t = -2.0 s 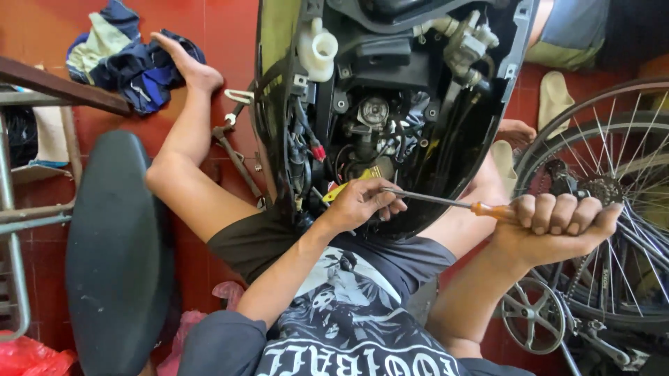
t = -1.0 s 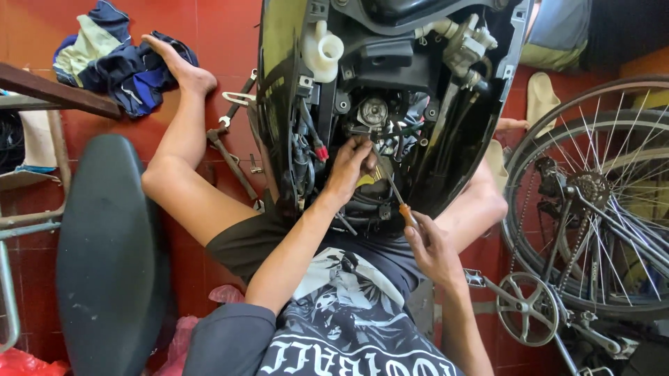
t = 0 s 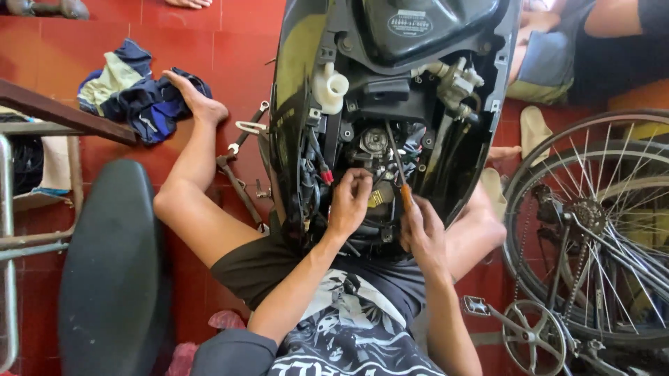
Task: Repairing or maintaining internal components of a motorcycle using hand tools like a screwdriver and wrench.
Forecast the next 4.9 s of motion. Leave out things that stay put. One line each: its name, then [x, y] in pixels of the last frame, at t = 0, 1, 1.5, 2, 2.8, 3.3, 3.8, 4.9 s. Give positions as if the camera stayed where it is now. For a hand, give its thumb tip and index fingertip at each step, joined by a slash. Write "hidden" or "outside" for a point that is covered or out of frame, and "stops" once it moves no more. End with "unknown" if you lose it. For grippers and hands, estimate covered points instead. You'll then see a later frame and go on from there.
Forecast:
orange-handled screwdriver: [405, 186] [384, 187] [385, 188] [383, 179] [391, 197] [393, 196] [405, 191] [384, 192]
left hand: [370, 179]/[370, 176] [379, 179]/[369, 159] [379, 182]/[371, 161] [372, 185]/[340, 155] [361, 174]/[357, 157] [357, 155]/[375, 158] [358, 145]/[377, 154] [349, 142]/[370, 156]
right hand: [412, 206]/[403, 199] [385, 203]/[389, 188] [391, 210]/[393, 193] [390, 195]/[394, 181] [404, 221]/[402, 204] [408, 219]/[404, 204] [410, 212]/[409, 197] [394, 211]/[393, 198]

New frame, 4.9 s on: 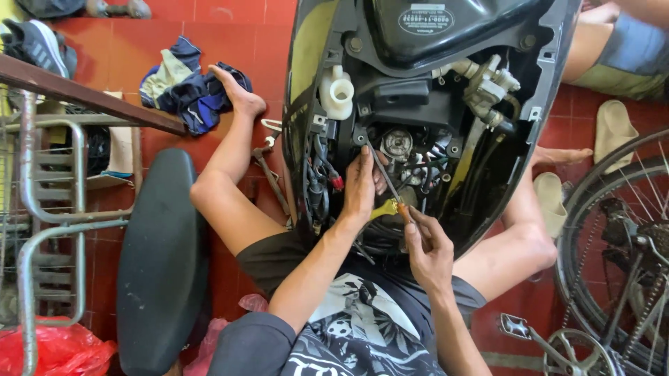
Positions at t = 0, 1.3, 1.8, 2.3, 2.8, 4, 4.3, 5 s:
orange-handled screwdriver: [399, 204] [472, 240] [478, 237] [461, 236] [448, 228] [505, 222] [498, 221] [511, 252]
left hand: [365, 149]/[387, 164] [465, 183]/[472, 183] [465, 183]/[475, 183] [461, 178]/[467, 174] [461, 176]/[459, 177] [440, 175]/[443, 163] [432, 164]/[433, 153] [401, 171]/[399, 164]
right hand: [408, 225]/[410, 210] [484, 271]/[482, 243] [495, 272]/[493, 244] [469, 261]/[470, 240] [457, 252]/[454, 234] [526, 250]/[553, 251] [526, 243]/[545, 250] [579, 288]/[583, 281]

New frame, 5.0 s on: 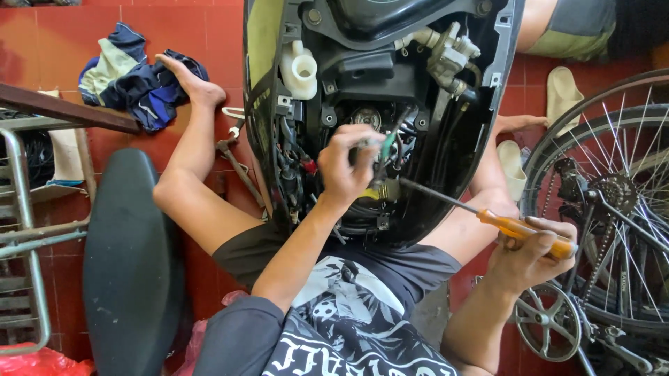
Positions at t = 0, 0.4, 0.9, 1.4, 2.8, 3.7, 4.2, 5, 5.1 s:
orange-handled screwdriver: [485, 215] [431, 194] [415, 188] [392, 199] [368, 183] [380, 218] [368, 214] [350, 208] [360, 206]
green Y-shaped socket wrench: [386, 146] [334, 224] [348, 231] [340, 243] [340, 242] [384, 236] [399, 249] [410, 238] [394, 247]
left hand: [375, 146]/[372, 140] [307, 191]/[322, 189] [347, 192]/[358, 198] [342, 197]/[351, 200] [337, 196]/[345, 182] [369, 191]/[376, 192] [370, 201]/[377, 210] [352, 172]/[359, 183] [355, 170]/[360, 180]
right hand: [549, 240]/[551, 234] [454, 191]/[450, 188] [428, 186]/[427, 177] [403, 206]/[404, 193] [382, 187]/[385, 179] [369, 264]/[381, 219] [405, 257]/[380, 280] [394, 224]/[382, 216] [378, 235]/[372, 224]

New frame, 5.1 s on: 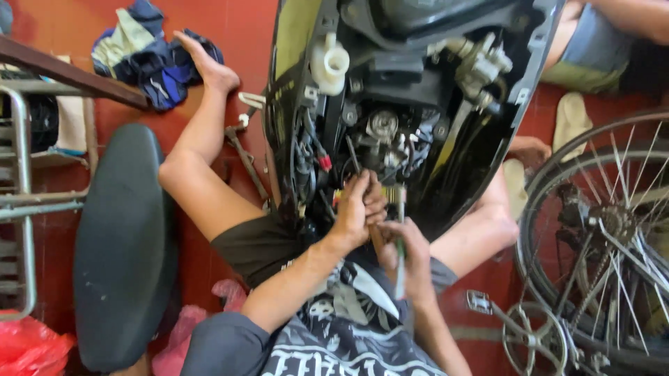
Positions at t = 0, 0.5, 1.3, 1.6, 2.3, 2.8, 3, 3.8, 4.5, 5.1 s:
orange-handled screwdriver: [369, 207] [393, 207] [412, 25] [403, 24] [389, 17] [390, 17] [392, 13] [389, 16] [383, 16] [368, 44]
green Y-shaped socket wrench: [400, 251] [422, 255] [463, 51] [440, 70] [423, 58] [425, 53] [428, 46] [448, 84] [371, 205] [369, 212]
left hand: [367, 170]/[372, 181] [378, 154]/[389, 163] [400, 76]/[404, 6] [387, 65]/[397, 30] [384, 62]/[388, 24] [388, 63]/[389, 22] [386, 61]/[388, 23] [391, 57]/[381, 32] [388, 55]/[385, 24] [390, 54]/[387, 22]
right hand: [385, 238]/[380, 226] [397, 238]/[417, 224] [414, 17]/[438, 23] [389, 29]/[415, 8] [378, 18]/outside [374, 21]/outside [377, 20]/[408, 1] [413, 48]/[441, 15] [376, 216]/[368, 187] outside

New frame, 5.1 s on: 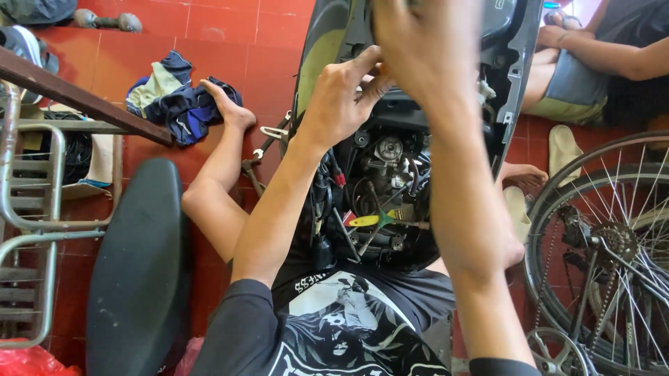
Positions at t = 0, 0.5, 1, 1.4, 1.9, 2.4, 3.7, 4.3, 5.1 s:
orange-handled screwdriver: [380, 71] [393, 73] [384, 73] [404, 61] [396, 73] [376, 66] [364, 72] [379, 69] [410, 68]
left hand: [397, 80]/[394, 57] [413, 82]/[401, 62] [393, 82]/[394, 78] [403, 79]/[403, 82] [399, 84]/[402, 87] [396, 84]/[399, 86] [385, 84]/[381, 89] [403, 75]/[388, 78] [366, 178]/[369, 144]
right hand: outside/[396, 19] outside/[438, 41] outside/[397, 28] outside/[421, 16] outside/[442, 44] outside/[421, 54] outside/[379, 50] outside/[406, 23] outside/[453, 38]

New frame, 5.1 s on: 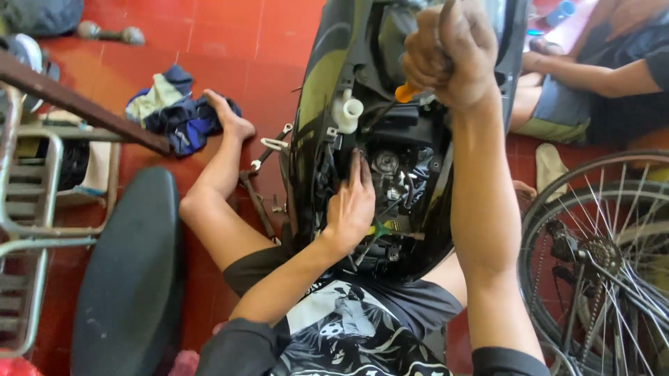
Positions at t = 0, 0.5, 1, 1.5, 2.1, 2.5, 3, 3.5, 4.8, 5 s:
orange-handled screwdriver: [403, 94] [403, 98] [407, 92] [383, 101] [371, 85] [369, 86] [366, 88] [363, 95] [370, 83] hidden
left hand: [362, 193]/[365, 161] [357, 193]/[363, 156] [387, 114]/[383, 72] [393, 103]/[384, 93] [390, 98]/[381, 79] [388, 117]/[392, 100] [382, 101]/[372, 85] [384, 103]/[382, 115] [388, 100]/[388, 93] [401, 95]/[382, 89]
right hand: [454, 20]/[441, 68] [413, 27]/[425, 66] [447, 14]/[435, 68] [363, 22]/[380, 53] outside/[383, 33] [353, 33]/[356, 74] [328, 8]/[349, 33] [352, 21]/[354, 58] [336, 11]/[361, 41] [319, 7]/[367, 35]

